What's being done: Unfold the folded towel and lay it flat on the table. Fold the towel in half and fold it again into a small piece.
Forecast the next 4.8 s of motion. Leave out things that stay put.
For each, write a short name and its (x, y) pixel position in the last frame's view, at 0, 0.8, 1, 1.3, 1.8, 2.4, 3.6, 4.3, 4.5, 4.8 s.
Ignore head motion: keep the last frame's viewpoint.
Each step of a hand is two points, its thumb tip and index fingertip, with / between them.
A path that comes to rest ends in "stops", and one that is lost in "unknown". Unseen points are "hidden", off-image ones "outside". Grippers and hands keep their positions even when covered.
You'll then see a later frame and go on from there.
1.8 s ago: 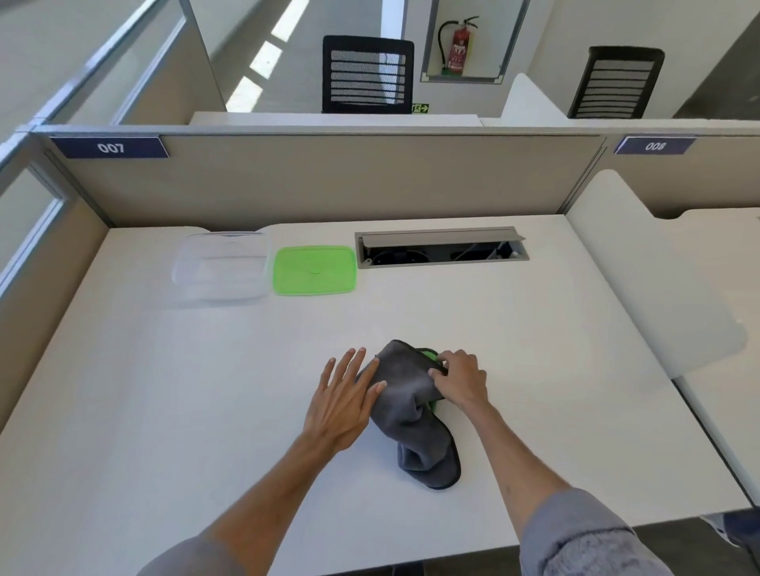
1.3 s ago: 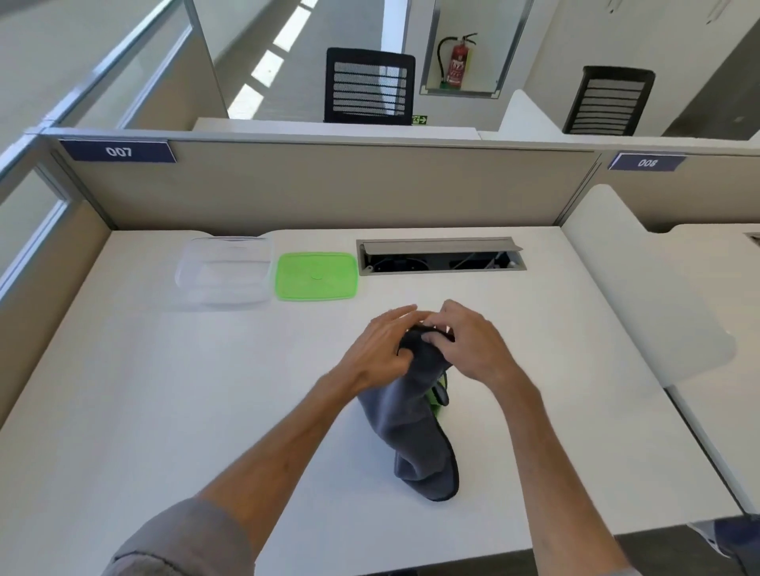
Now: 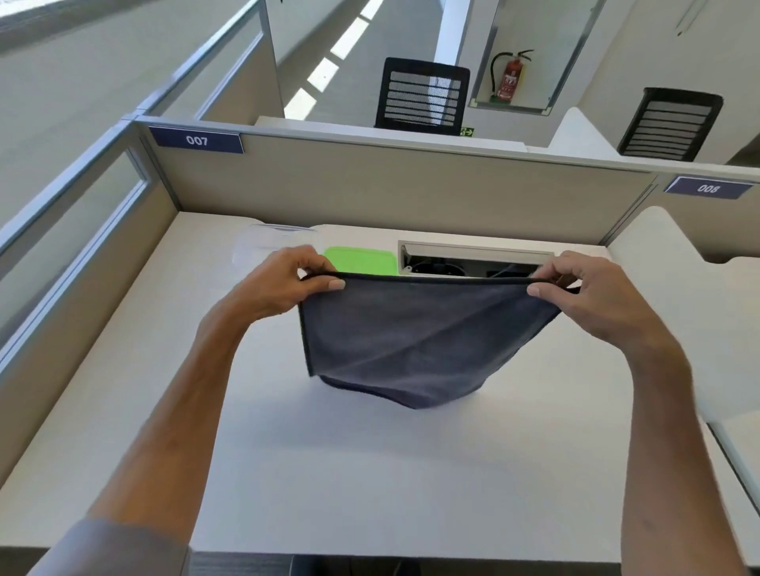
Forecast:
gray and green towel: (416, 336) (469, 236) (458, 308) (422, 388) (421, 405) (426, 381) (422, 351) stops
left hand: (340, 284)/(336, 281) (357, 185)/(362, 185) (354, 295)/(360, 293) (347, 446)/(354, 442) (348, 494)/(362, 466) (356, 396)/(359, 387) (355, 307)/(351, 304) (376, 356)/(372, 329) (386, 359)/(384, 339) (403, 368)/(403, 354)
right hand: (529, 290)/(534, 291) (591, 215)/(585, 205) (557, 318)/(552, 309) (501, 458)/(496, 454) (501, 518)/(489, 492) (507, 411)/(494, 400) (493, 334)/(500, 315) (475, 367)/(495, 348) (491, 384)/(510, 385) (483, 373)/(489, 387)

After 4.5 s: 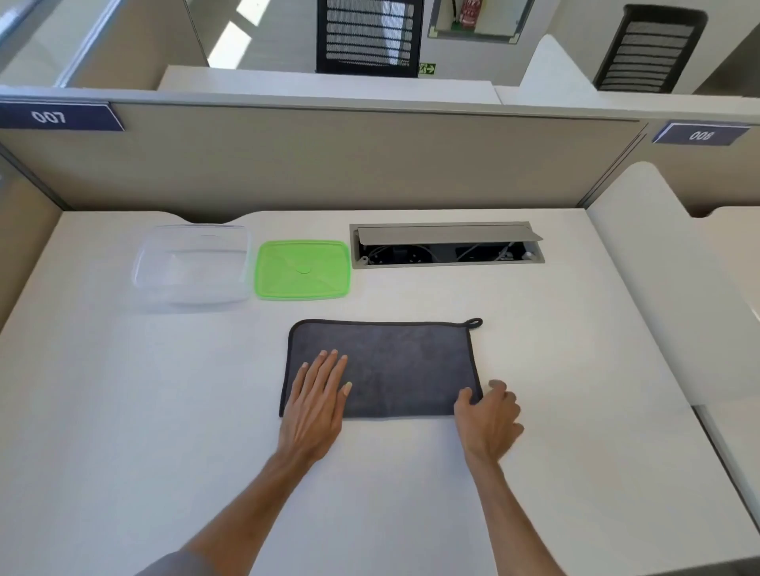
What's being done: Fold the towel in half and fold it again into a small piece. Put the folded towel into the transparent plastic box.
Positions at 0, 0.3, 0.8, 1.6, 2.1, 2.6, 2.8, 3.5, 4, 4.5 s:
gray and green towel: (381, 368) (380, 368) (354, 366) (325, 364) (332, 369) (332, 369) (331, 370) (342, 379) (293, 380) (178, 253)
left hand: (342, 385)/(338, 357) (362, 395)/(362, 374) (368, 298)/(374, 308) (294, 332)/(287, 327) (320, 332)/(319, 291) (359, 338)/(371, 311) (362, 336)/(368, 308) (336, 335)/(322, 335) (258, 364)/(257, 347) (135, 238)/(144, 225)
right hand: (467, 395)/(489, 392) (457, 386)/(465, 400) (373, 368)/(385, 358) (374, 424)/(348, 371) (355, 426)/(350, 373) (368, 390)/(386, 364) (358, 394)/(383, 401) (379, 390)/(385, 383) (341, 360)/(345, 349) (240, 249)/(244, 236)

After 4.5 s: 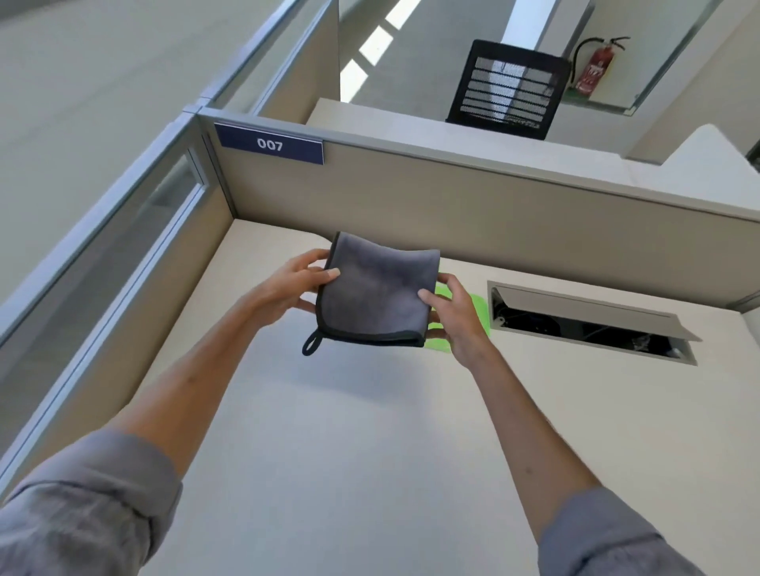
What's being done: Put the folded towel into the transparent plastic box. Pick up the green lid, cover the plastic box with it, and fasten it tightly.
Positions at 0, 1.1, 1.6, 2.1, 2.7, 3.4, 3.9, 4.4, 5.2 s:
gray and green towel: (376, 292) (357, 282) (359, 282) (356, 294) (358, 292) (360, 290) (360, 290) (360, 290) hidden
green plastic lid: (469, 316) (469, 316) (469, 316) (469, 316) (469, 316) (447, 315) (452, 361) (417, 346) (353, 298)
left hand: (339, 269)/(340, 256) (321, 285)/(313, 272) (321, 254)/(310, 237) (330, 280)/(338, 275) (332, 279)/(336, 270) (378, 350)/(404, 330) (406, 394)/(421, 356) (377, 333)/(376, 327) (316, 276)/(312, 264)
right hand: (422, 296)/(425, 284) (396, 298)/(401, 286) (393, 303)/(419, 253) (393, 295)/(388, 289) (388, 291)/(384, 280) (437, 358)/(433, 348) (444, 394)/(434, 385) (464, 321)/(466, 299) (405, 305)/(406, 300)

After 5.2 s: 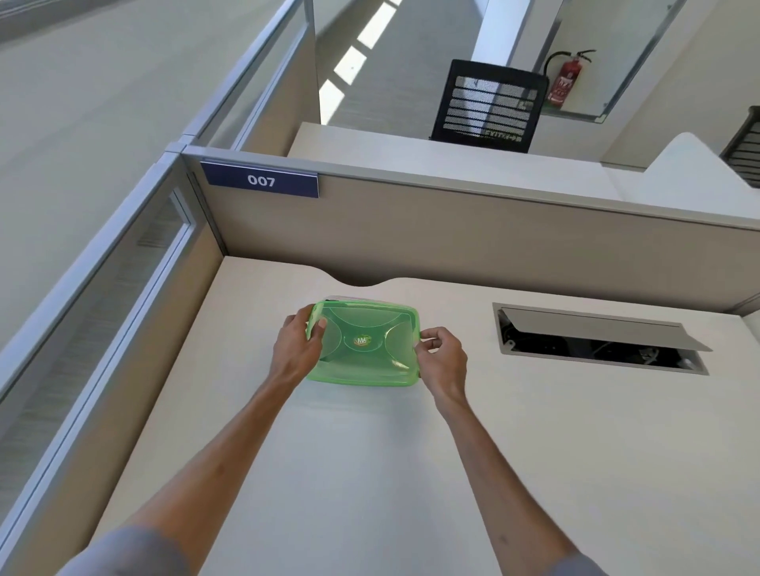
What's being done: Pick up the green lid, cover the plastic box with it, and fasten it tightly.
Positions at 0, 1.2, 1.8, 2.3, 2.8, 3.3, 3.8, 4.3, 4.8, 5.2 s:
green plastic lid: (362, 342) (364, 334) (366, 331) (367, 333) (369, 332) (372, 335) (370, 338) (371, 338) (371, 342) (380, 339)
left hand: (321, 320)/(314, 306) (325, 297)/(319, 305) (328, 285)/(325, 298) (327, 291)/(326, 304) (321, 350)/(317, 348) (322, 351)/(316, 352) (320, 301)/(308, 308) (409, 298)/(399, 305) (406, 302)/(400, 306) (352, 301)/(348, 293)
right hand: (418, 345)/(419, 339) (419, 332)/(424, 331) (415, 302)/(417, 315) (412, 302)/(415, 313) (417, 351)/(422, 358) (417, 359)/(421, 366) (434, 338)/(438, 366) (415, 309)/(419, 324) (415, 320)/(421, 329) (429, 321)/(431, 327)

